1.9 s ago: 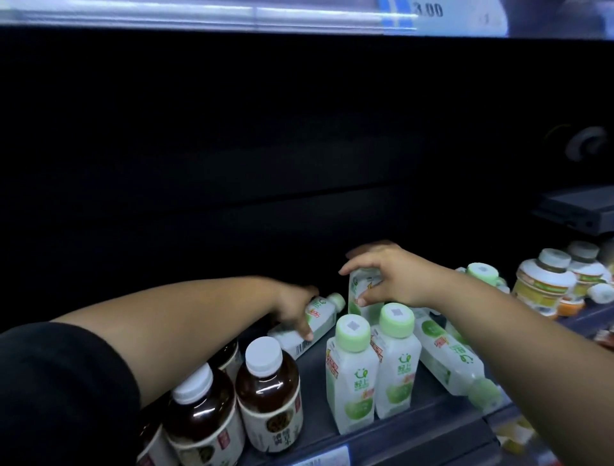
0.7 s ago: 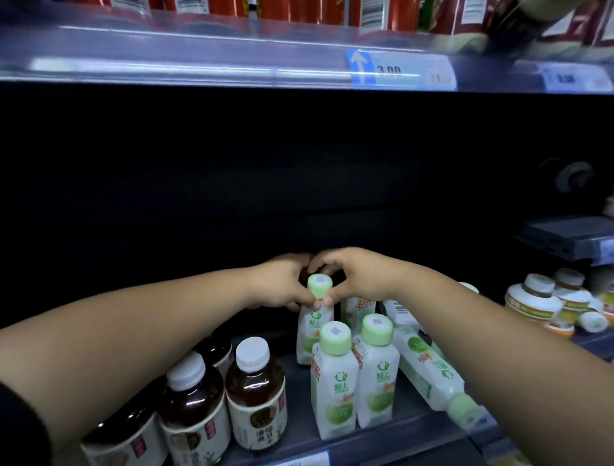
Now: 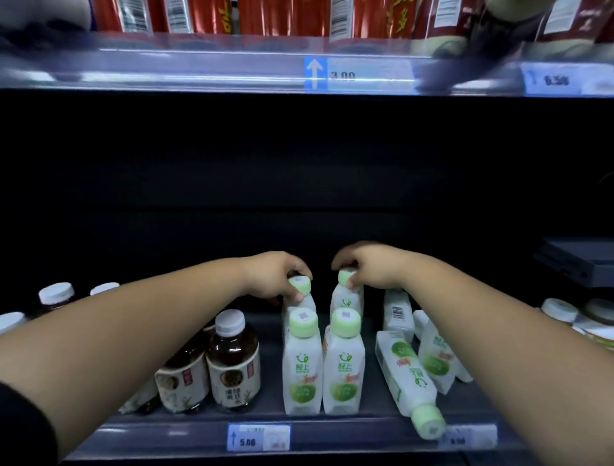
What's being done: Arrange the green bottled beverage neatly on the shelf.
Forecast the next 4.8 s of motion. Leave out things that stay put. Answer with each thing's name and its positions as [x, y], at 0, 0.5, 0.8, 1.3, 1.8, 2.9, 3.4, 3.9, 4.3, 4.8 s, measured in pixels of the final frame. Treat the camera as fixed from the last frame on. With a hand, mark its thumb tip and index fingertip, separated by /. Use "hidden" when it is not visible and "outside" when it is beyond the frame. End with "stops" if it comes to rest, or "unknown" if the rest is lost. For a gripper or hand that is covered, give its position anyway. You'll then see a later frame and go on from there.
green-capped coconut water bottle: [298, 312] [294, 323] [282, 331] [278, 295] stops
green-capped coconut water bottle: [346, 300] [328, 315] [321, 317] [331, 329] stops
green-capped coconut water bottle: [302, 365] [302, 365] [302, 365] [302, 369] [276, 370] [284, 383] stops
green-capped coconut water bottle: [343, 363] [343, 363] [343, 363] [343, 366] [317, 368] [327, 376] stops
green-capped coconut water bottle: [408, 378] [408, 378] [408, 378] [408, 378] [408, 378] [411, 376] [378, 338] [361, 340] [358, 337] [353, 336]
green-capped coconut water bottle: [438, 351] [438, 351] [438, 351] [438, 351] [438, 351] [457, 350] [457, 361] [413, 363] [405, 360] [397, 360]
left hand: [302, 300]/[311, 281] [298, 307]/[310, 295] [289, 304]/[303, 291] [309, 348]/[312, 315] [280, 345]/[295, 316] [414, 429]/[441, 405] [399, 325]/[381, 302] [373, 314]/[383, 296] [363, 311]/[376, 294] [356, 311]/[368, 295]
right hand: [347, 285]/[334, 269] [330, 303]/[314, 289] [321, 307]/[307, 289] [340, 341]/[328, 317] [314, 338]/[305, 319] [445, 316]/[437, 297] [448, 325]/[444, 308] [409, 332]/[398, 311] [403, 330]/[391, 307] [402, 330]/[388, 308]

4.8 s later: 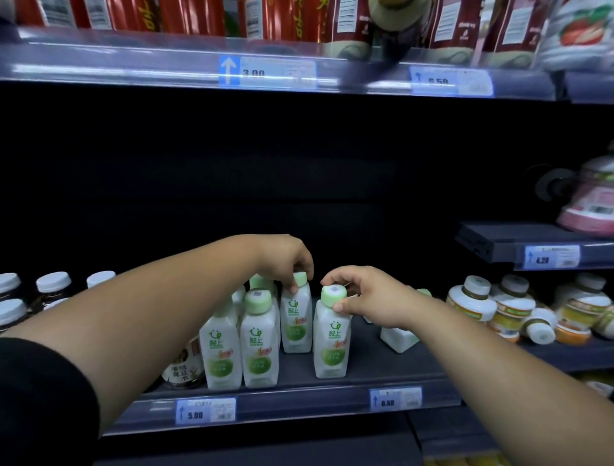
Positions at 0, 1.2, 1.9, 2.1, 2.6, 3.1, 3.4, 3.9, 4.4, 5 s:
green-capped coconut water bottle: [296, 314] [301, 279] [301, 279] [301, 279] [301, 279] hidden hidden hidden hidden hidden
green-capped coconut water bottle: [332, 332] [297, 337] [297, 344] stops
green-capped coconut water bottle: hidden [343, 299] [348, 342] [345, 340] [342, 308] [330, 312] stops
green-capped coconut water bottle: [403, 333] [403, 333] [403, 333] [403, 333] [403, 333] [403, 333] [409, 336] [398, 334] [363, 342] [373, 329]
left hand: [297, 291]/[311, 277] [309, 314]/[319, 267] [306, 331]/[316, 291] [306, 330]/[313, 293] [304, 332]/[314, 259] [315, 326]/[328, 263] [325, 333]/[337, 267] [332, 337]/[337, 267] [332, 337]/[337, 266] [327, 338]/[337, 266]
right hand: [335, 306]/[323, 286] [350, 310]/[345, 284] [334, 330]/[341, 323] [320, 341]/[335, 307] [344, 313]/[335, 281] [369, 323]/[372, 286] [385, 354]/[393, 320] [404, 320]/[418, 304] [356, 314]/[380, 315] [378, 338]/[360, 282]

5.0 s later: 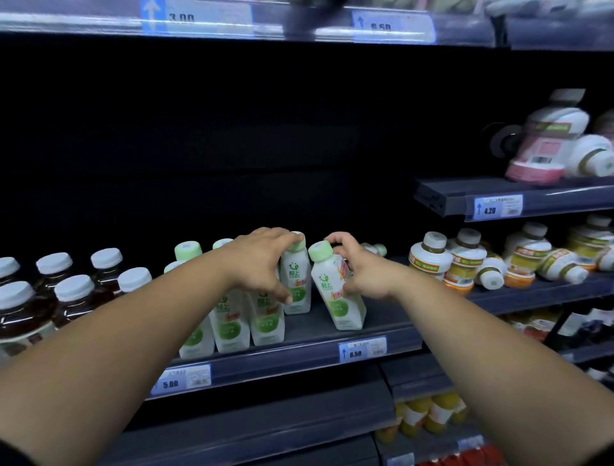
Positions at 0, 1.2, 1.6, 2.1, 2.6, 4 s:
green-capped coconut water bottle: [338, 287] [300, 296] stops
green-capped coconut water bottle: [365, 254] [350, 260] [350, 265] [352, 284] [336, 290] [343, 293]
left hand: [293, 299]/[301, 230] [312, 283]/[316, 244] [304, 294]/[315, 251] [305, 295]/[314, 253] [304, 295]/[312, 248] [257, 254]/[250, 190]
right hand: [343, 295]/[324, 244] [336, 269]/[334, 257] [341, 281]/[332, 264] [338, 280]/[355, 277] [326, 308]/[325, 276] [291, 227]/[285, 180]

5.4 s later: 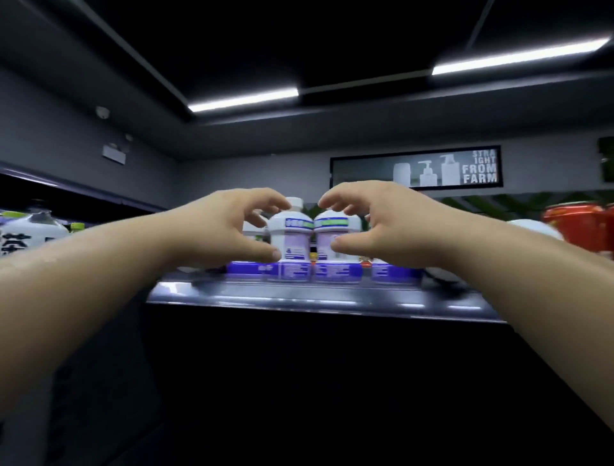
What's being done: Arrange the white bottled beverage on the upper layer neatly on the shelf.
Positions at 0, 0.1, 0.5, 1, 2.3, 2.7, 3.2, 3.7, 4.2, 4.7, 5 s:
white and purple grape juice bottle: hidden [186, 260] [168, 249] [172, 239] [195, 244] [196, 243] [186, 242] [197, 242] stops
white and purple grape juice bottle: [249, 245] [249, 245] [249, 245] [249, 245] [241, 244] [237, 243] [233, 243] stops
left hand: [282, 257]/[295, 210] [246, 256]/[262, 216] [179, 258]/[199, 233] [179, 235]/[192, 213] [213, 204]/[216, 206] [211, 204]/[213, 206] [200, 224]/[213, 209] [212, 224]/[215, 207] [242, 239]/[258, 210] stops
right hand: [330, 241]/[316, 205] [289, 244]/[280, 208] [234, 233]/[228, 203] [224, 217]/[222, 192] [234, 209]/[239, 209] [227, 207]/[233, 206] [216, 225]/[232, 202] [215, 224]/[231, 199] [264, 235]/[279, 199] [266, 235]/[270, 202] [268, 232]/[264, 207]

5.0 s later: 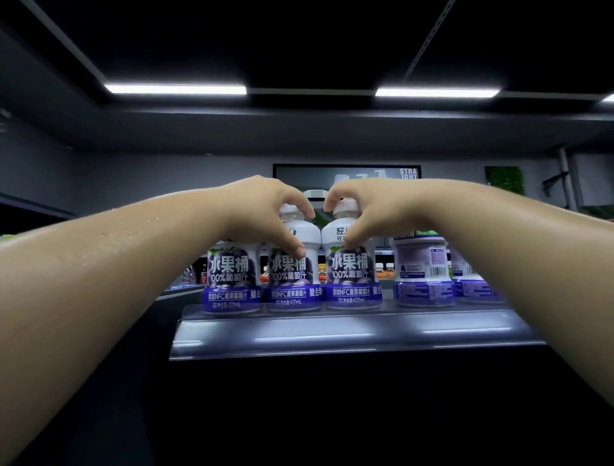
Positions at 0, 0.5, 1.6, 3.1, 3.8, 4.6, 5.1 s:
white and purple grape juice bottle: [295, 260] [296, 261] [331, 234] stops
white and purple grape juice bottle: [350, 257] [350, 257] [375, 234] stops
white and purple grape juice bottle: [422, 261] [422, 261] [412, 255] [405, 257] stops
white and purple grape juice bottle: [474, 274] [474, 274] [523, 250] [488, 255] [473, 254] [470, 259] [470, 259]
left hand: [307, 254]/[315, 216] [309, 255]/[316, 217] [442, 241]/[422, 211] [423, 253]/[421, 223] [425, 257]/[427, 225] [481, 248]/[479, 195] [575, 273]/[563, 225]
right hand: [342, 243]/[326, 211] [351, 245]/[325, 205] [467, 241]/[445, 209] [451, 237]/[441, 208] [455, 239]/[429, 207] [542, 249]/[498, 207] [599, 282]/[573, 243]

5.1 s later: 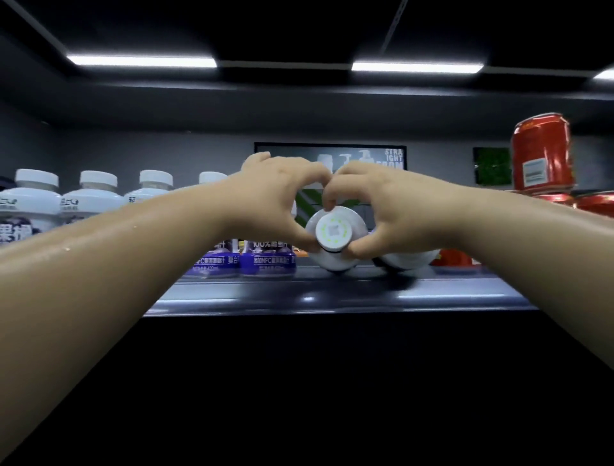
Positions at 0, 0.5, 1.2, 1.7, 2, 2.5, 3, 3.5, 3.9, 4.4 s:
white and purple grape juice bottle: [269, 240] [269, 240] [266, 231] stops
white and purple grape juice bottle: [336, 237] [336, 222] [323, 227] [324, 226] [324, 226] [322, 228] [321, 230] [324, 221] stops
white and purple grape juice bottle: [408, 252] [408, 252] [408, 252] [408, 252] [398, 238] [386, 222] [376, 227] [378, 221] stops
left hand: [326, 245]/[333, 198] [287, 228]/[292, 188] [280, 226]/[285, 192] [284, 227]/[293, 189] [337, 221]/[350, 179] [345, 225]/[347, 194] [348, 217]/[348, 193] [266, 278]/[261, 232] [200, 280]/[197, 234] [381, 278]/[355, 219]
right hand: [339, 254]/[325, 215] [322, 176]/[324, 181] [314, 216]/[299, 187] [332, 220]/[318, 165] [413, 275]/[371, 221] [374, 179]/[369, 171] [360, 202]/[364, 183] [293, 280]/[306, 229] [292, 275]/[304, 228] [454, 304]/[454, 233]

